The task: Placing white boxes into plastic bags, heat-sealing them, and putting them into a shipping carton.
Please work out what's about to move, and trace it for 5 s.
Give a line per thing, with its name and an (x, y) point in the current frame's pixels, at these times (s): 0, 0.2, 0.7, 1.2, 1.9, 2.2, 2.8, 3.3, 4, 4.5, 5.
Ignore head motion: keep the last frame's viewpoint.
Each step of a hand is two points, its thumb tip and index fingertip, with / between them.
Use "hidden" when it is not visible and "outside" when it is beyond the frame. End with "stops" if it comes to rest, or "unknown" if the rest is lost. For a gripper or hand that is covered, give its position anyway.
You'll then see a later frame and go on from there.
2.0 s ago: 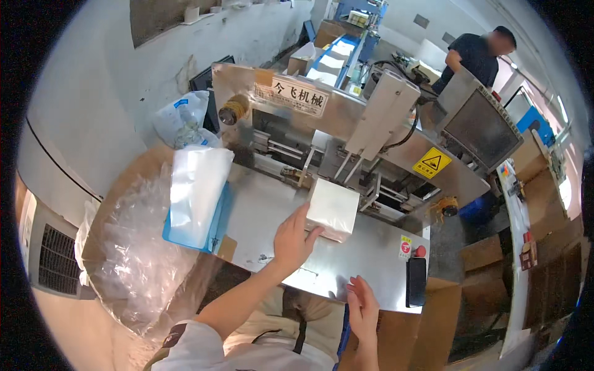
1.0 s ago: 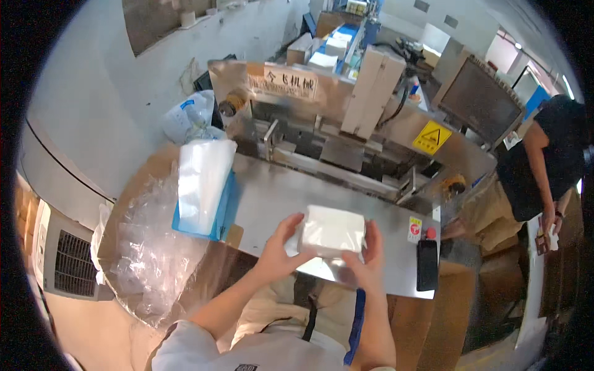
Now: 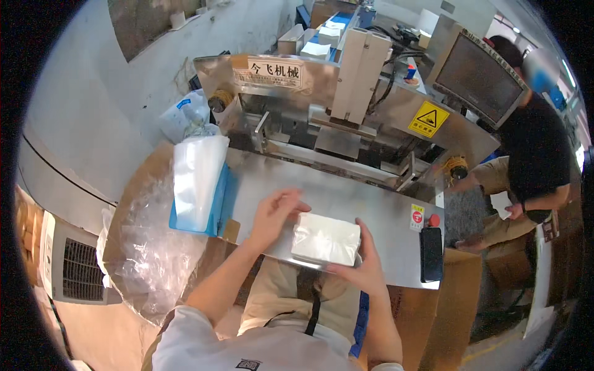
plastic-wrapped white box: (326, 240) (340, 246) (364, 256) (352, 248) (395, 300) (451, 306) (415, 333) (415, 326) hidden hidden hidden
clear plastic bag: hidden hidden hidden hidden hidden hidden hidden hidden (207, 176) (195, 178) (306, 252)
left hand: (301, 202)/(304, 193) (320, 181)/(319, 172) (311, 183)/(313, 179) (154, 234)/(156, 228) (387, 294)/(393, 238) (360, 261)/(364, 228) (347, 260)/(353, 233) (350, 262)/(358, 240) (197, 158)/(182, 152) (171, 152)/(168, 147) (290, 248)/(293, 240)
right hand: (335, 270)/(361, 224) (344, 272)/(369, 233) (363, 282)/(391, 245) (353, 276)/(385, 240) (414, 304)/(424, 278) (458, 316)/(472, 304) (423, 336)/(420, 339) (421, 330)/(419, 334) (450, 303)/(450, 299) (440, 275)/(442, 265) (326, 261)/(329, 252)

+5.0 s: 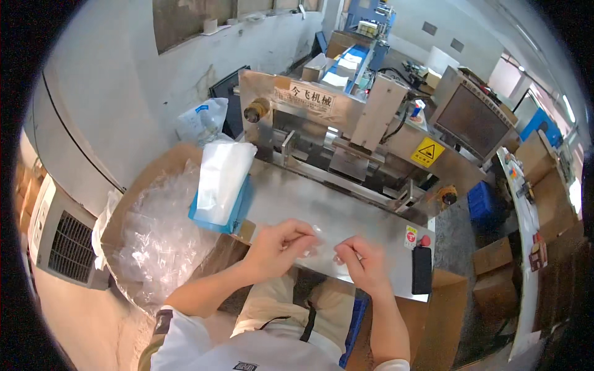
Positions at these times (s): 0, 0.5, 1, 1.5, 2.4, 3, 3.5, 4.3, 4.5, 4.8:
clear plastic bag: (322, 249) (334, 274) (329, 277) (320, 289) (337, 187) (336, 195) (333, 194) stops
left hand: (312, 242)/(313, 236) (330, 267)/(340, 253) (314, 268)/(312, 266) (291, 287)/(287, 285) (341, 165)/(340, 159) (339, 245)/(333, 222) (340, 246)/(334, 222) (321, 259)/(318, 240) (309, 266)/(306, 248) (311, 263)/(306, 243)
right hand: (338, 259)/(341, 251) (342, 274)/(347, 269) (347, 291)/(351, 289) (346, 304)/(348, 302) (353, 177)/(357, 170) (350, 169)/(359, 168) (349, 169)/(360, 166) (359, 220)/(362, 210) (356, 272)/(355, 263) (335, 263)/(339, 247)

